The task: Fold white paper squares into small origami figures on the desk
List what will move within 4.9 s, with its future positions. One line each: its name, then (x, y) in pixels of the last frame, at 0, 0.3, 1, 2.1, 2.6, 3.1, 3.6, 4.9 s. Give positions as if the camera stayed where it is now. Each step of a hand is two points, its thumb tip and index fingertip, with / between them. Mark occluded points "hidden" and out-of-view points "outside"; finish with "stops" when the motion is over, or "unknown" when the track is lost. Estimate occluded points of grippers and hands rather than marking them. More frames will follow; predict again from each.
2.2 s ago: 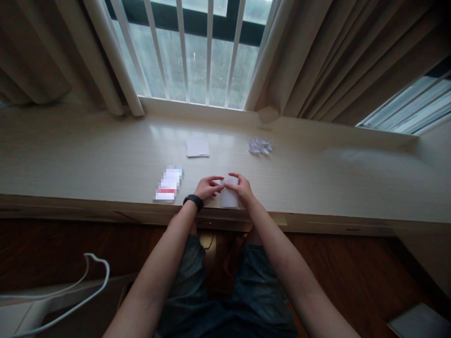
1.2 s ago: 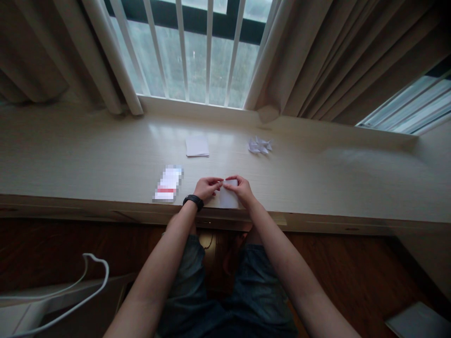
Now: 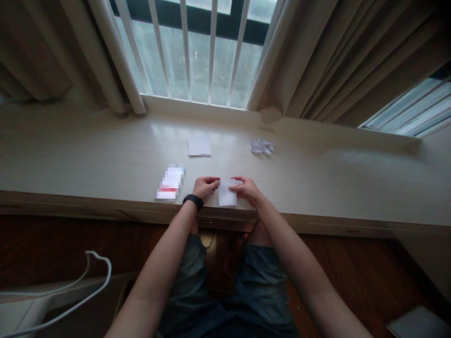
left hand: (222, 182)/(221, 180) (221, 181)/(220, 179) (226, 188)/(224, 190) (222, 185)/(221, 188) (222, 187)/(221, 190) (222, 193)/(224, 188) (223, 199)/(226, 192) (222, 183)/(221, 180)
right hand: (229, 188)/(231, 179) (228, 193)/(231, 181) (232, 190)/(236, 179) (231, 194)/(234, 185) (225, 200)/(224, 187) (226, 201)/(225, 187) (231, 190)/(230, 181) (230, 184)/(232, 177)

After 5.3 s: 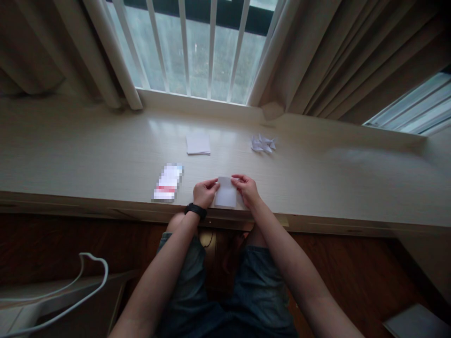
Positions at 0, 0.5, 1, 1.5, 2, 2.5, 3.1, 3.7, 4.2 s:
left hand: (220, 184)/(219, 180) (218, 184)/(215, 180) (216, 182)/(214, 179) (223, 195)/(224, 184) (222, 194)/(224, 183) (224, 194)/(224, 182) (229, 190)/(230, 179) stops
right hand: (232, 180)/(233, 177) (231, 187)/(230, 177) (222, 199)/(224, 185) (226, 197)/(225, 184) (231, 182)/(231, 172) (231, 175)/(234, 168) (232, 187)/(232, 188) (235, 201)/(236, 203) (231, 189)/(233, 192)

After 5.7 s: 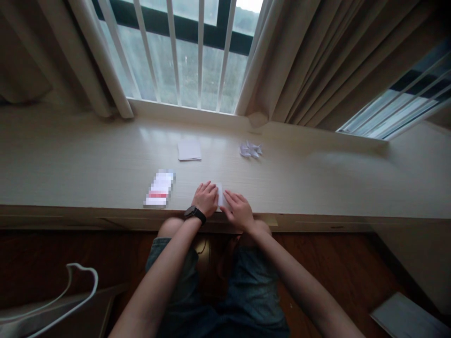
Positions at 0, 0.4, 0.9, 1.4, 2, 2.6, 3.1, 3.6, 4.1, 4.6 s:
folded white paper sheet: (219, 195) (217, 198) (214, 197) (223, 203) (217, 201) (218, 206) (218, 197) (221, 195) (224, 196) (226, 194)
left hand: (218, 195)/(220, 188) (217, 196)/(221, 191) (220, 215)/(225, 206) (223, 192)/(223, 194) (214, 190)/(213, 193) (219, 197)/(216, 199) (215, 191)/(212, 193) (216, 193)/(213, 193) (220, 197)/(217, 199) (219, 196)/(216, 198)
right hand: (223, 209)/(222, 197) (225, 219)/(217, 210) (239, 207)/(235, 199) (231, 198)/(229, 198) (234, 195)/(231, 197) (226, 197)/(223, 198) (229, 190)/(228, 196) (231, 189)/(231, 194) (234, 190)/(234, 195) (237, 186)/(236, 191)

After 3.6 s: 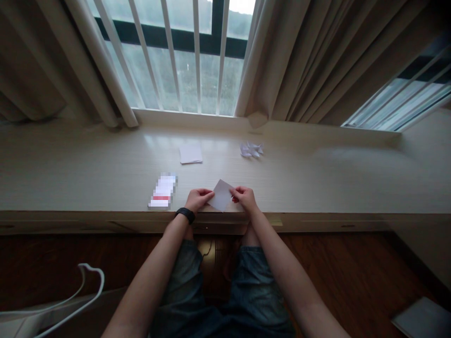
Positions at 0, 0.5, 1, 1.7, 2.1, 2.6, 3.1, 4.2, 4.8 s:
folded white paper sheet: (221, 195) (224, 196) (226, 194) (225, 189) (222, 190) (219, 188) (214, 182) (216, 190) (218, 188)
left hand: (216, 194)/(214, 194) (220, 197)/(217, 199) (219, 196)/(217, 199) (222, 203)/(216, 188) (223, 203)/(220, 189) (213, 190)/(215, 192) (215, 192)/(215, 194) stops
right hand: (231, 189)/(232, 194) (233, 190)/(235, 195) (236, 186)/(236, 191) (228, 188)/(232, 196) (224, 186)/(224, 190) (226, 187)/(226, 194) (230, 185)/(222, 184) (226, 191)/(225, 183) (226, 193)/(225, 192)

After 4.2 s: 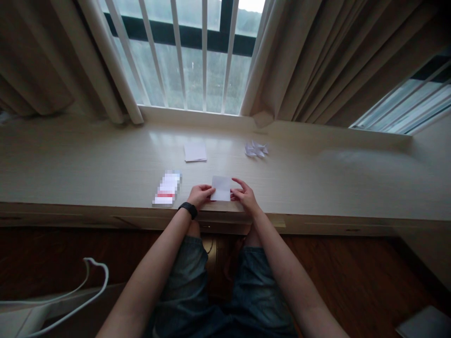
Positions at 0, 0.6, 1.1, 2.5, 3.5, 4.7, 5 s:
folded white paper sheet: (221, 189) (223, 186) (222, 189) (225, 198) stops
left hand: (218, 188)/(215, 189) (217, 192)/(217, 185) (221, 194)/(218, 190) (222, 196)/(223, 193) (224, 198)/(224, 194) (225, 192)/(225, 189) (225, 191)/(223, 188)
right hand: (231, 190)/(230, 182) (231, 191)/(230, 191) (230, 189)/(230, 193) (229, 192)/(228, 190) (231, 191)/(233, 189) (227, 192)/(226, 193) (226, 190)/(227, 193)

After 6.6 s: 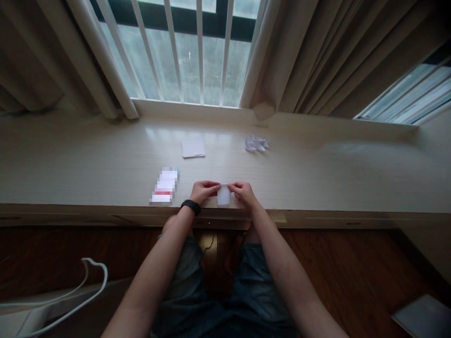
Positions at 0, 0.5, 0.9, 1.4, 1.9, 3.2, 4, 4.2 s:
left hand: (221, 186)/(220, 185) (222, 187)/(220, 186) (223, 188)/(220, 187) (221, 185)/(219, 184) (220, 183)/(217, 182) (219, 186)/(219, 184) (224, 195)/(226, 188) (223, 195)/(226, 188)

